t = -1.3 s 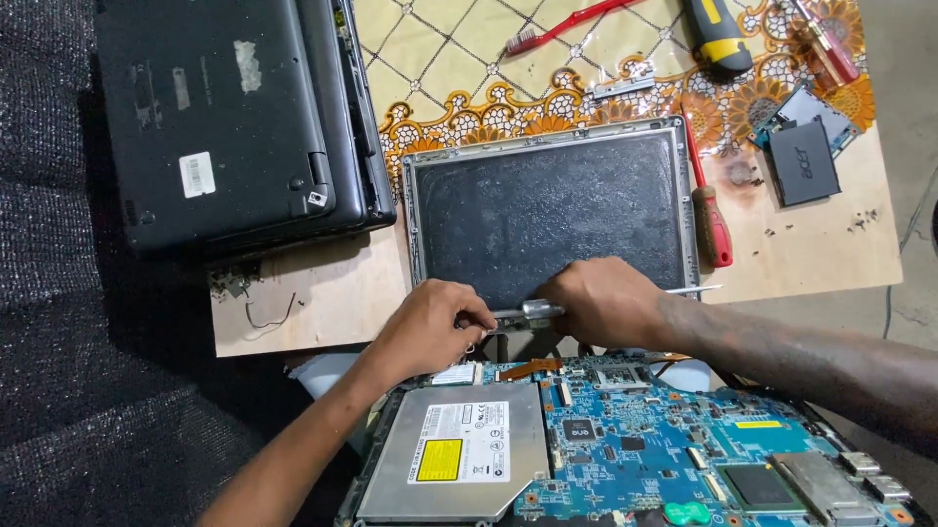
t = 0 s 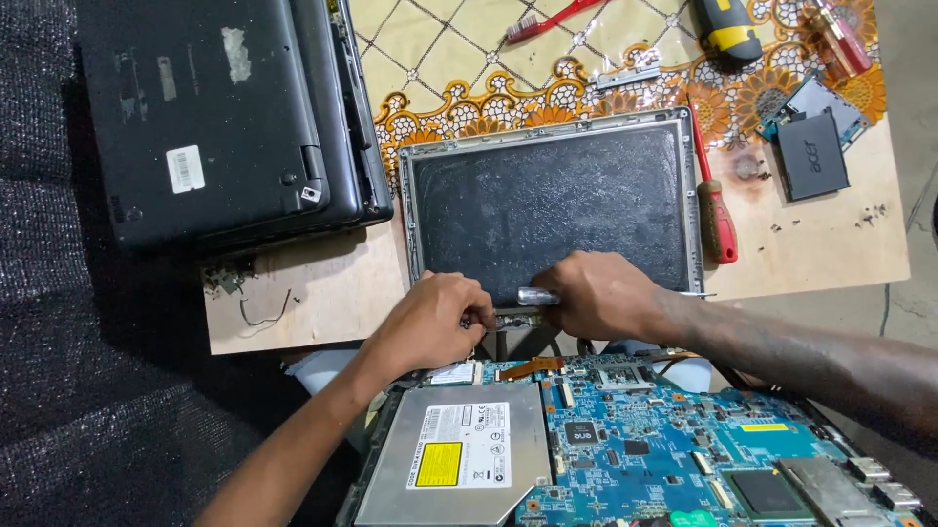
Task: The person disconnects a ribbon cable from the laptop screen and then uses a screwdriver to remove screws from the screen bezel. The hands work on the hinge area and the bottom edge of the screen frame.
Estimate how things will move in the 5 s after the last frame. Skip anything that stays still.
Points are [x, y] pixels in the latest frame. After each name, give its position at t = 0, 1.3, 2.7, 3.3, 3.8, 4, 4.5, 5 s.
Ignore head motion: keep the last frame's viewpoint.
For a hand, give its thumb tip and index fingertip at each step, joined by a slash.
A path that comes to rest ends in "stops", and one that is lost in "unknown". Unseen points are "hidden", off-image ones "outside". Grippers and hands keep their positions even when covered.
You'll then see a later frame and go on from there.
clear-handled screwdriver: [544, 296] [543, 291] [544, 294] [544, 294] [547, 296] [546, 299] [578, 297] [577, 296]
left hand: [478, 326]/[487, 331] [418, 332]/[460, 314] [417, 348]/[455, 333] [385, 353]/[451, 331] [388, 340]/[454, 346] [419, 316]/[463, 330] [505, 334]/[517, 312] [508, 335]/[515, 331]
right hand: [548, 314]/[543, 308] [547, 314]/[546, 303] [548, 311]/[539, 301] [551, 313]/[541, 304] [545, 318]/[541, 303] [550, 320]/[542, 306] [575, 323]/[578, 312] [575, 319]/[575, 311]

